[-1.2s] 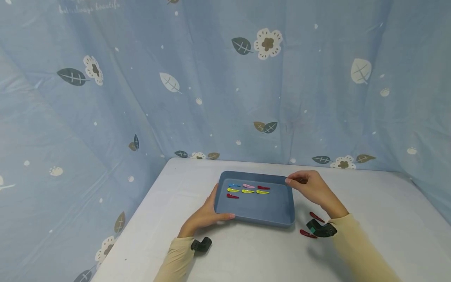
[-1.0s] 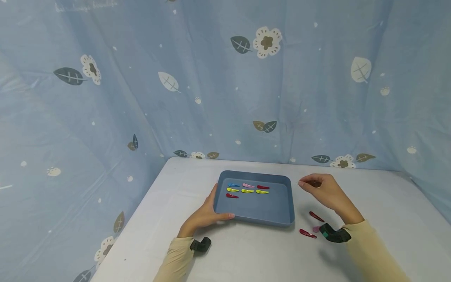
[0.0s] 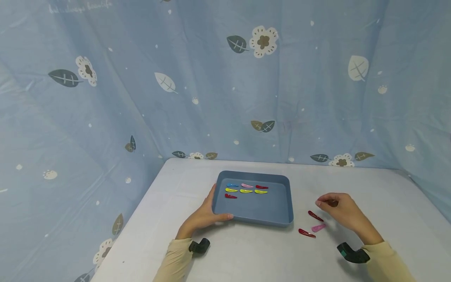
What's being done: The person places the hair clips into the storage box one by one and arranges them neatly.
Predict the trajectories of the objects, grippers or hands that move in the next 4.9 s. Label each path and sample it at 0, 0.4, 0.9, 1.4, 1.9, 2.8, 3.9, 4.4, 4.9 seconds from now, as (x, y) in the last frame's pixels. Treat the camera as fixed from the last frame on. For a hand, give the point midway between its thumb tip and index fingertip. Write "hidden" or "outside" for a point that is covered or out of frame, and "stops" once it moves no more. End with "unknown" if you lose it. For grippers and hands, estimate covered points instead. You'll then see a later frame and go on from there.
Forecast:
red hair clip: (315, 215) (315, 215) (314, 215) (314, 215) (314, 216) (313, 212) (308, 206) (304, 202) (294, 193)
right hand: (317, 205) (319, 212) (321, 220) (322, 223) (322, 222) (321, 217) (317, 211) (313, 206) (302, 199)

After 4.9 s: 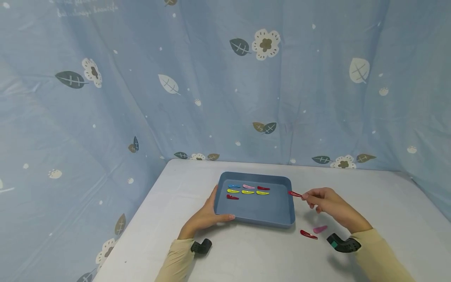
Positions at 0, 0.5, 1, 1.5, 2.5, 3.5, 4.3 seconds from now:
red hair clip: (296, 194) (284, 186) (270, 181) (260, 181) (249, 187) (248, 195) (247, 198)
right hand: (304, 200) (289, 191) (276, 187) (264, 186) (255, 192) (253, 199) (251, 200)

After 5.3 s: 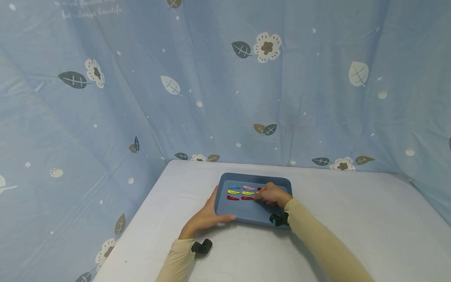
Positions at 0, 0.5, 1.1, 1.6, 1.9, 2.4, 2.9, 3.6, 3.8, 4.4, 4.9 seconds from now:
right hand: (253, 202) (256, 201) (269, 187) (284, 189) (294, 195) (302, 207) (308, 221) (312, 233) (313, 235) (315, 243) (316, 244)

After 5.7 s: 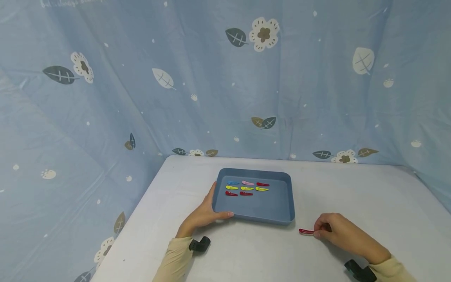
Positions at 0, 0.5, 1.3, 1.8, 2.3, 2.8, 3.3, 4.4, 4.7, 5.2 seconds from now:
red hair clip: (307, 232) (308, 228) (300, 211) (286, 196) (275, 190) (266, 187) (262, 187) (261, 189) (261, 190) (261, 194)
right hand: (316, 238) (315, 235) (308, 216) (294, 201) (283, 195) (275, 192) (269, 191) (266, 192) (266, 194) (267, 196)

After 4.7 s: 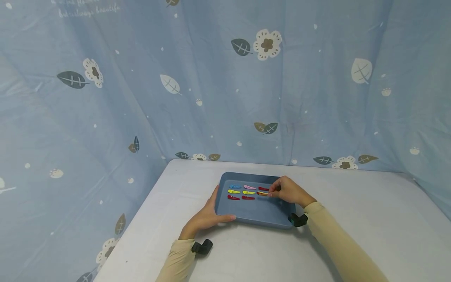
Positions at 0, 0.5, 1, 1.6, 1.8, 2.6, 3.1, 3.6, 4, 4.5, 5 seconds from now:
right hand: (268, 197) (268, 199) (269, 200) (269, 202) (269, 202) (268, 194) (278, 186) (296, 192) (306, 202) (313, 213) (317, 220)

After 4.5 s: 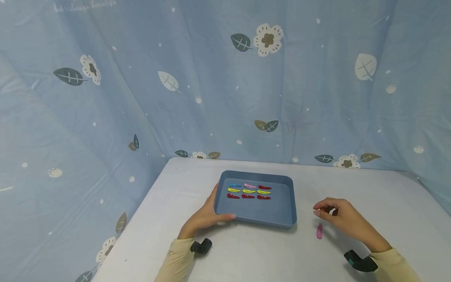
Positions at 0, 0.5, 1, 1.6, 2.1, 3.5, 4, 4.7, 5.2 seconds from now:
right hand: (314, 214) (318, 220) (321, 225) (320, 228) (320, 230) (320, 230) (321, 232) (324, 227) (323, 220)

